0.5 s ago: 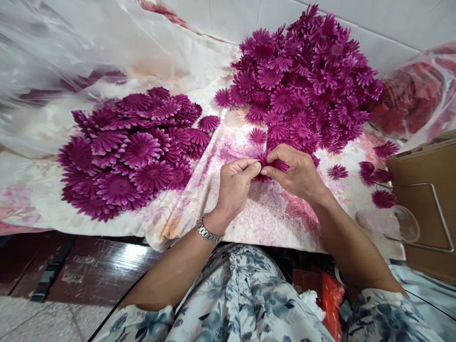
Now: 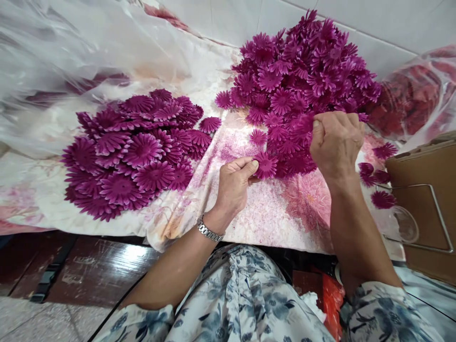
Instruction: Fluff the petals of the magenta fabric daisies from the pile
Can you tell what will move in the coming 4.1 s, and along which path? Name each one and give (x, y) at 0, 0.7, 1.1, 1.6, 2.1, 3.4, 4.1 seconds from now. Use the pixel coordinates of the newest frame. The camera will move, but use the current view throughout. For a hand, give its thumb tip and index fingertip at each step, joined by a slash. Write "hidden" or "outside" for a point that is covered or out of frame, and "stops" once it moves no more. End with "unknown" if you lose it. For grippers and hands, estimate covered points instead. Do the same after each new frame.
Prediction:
left hand: (263, 161)/(262, 165) (263, 164)/(262, 164) (258, 163)/(256, 170) (265, 167)/(262, 169) (264, 167)/(262, 169) (269, 170)/(266, 157) (270, 169)/(265, 170)
right hand: (306, 129)/(303, 130) (268, 162)/(267, 169) (306, 136)/(301, 145) (264, 165)/(266, 171) (283, 153)/(278, 161) (271, 174)/(271, 176) (269, 176)/(267, 166)

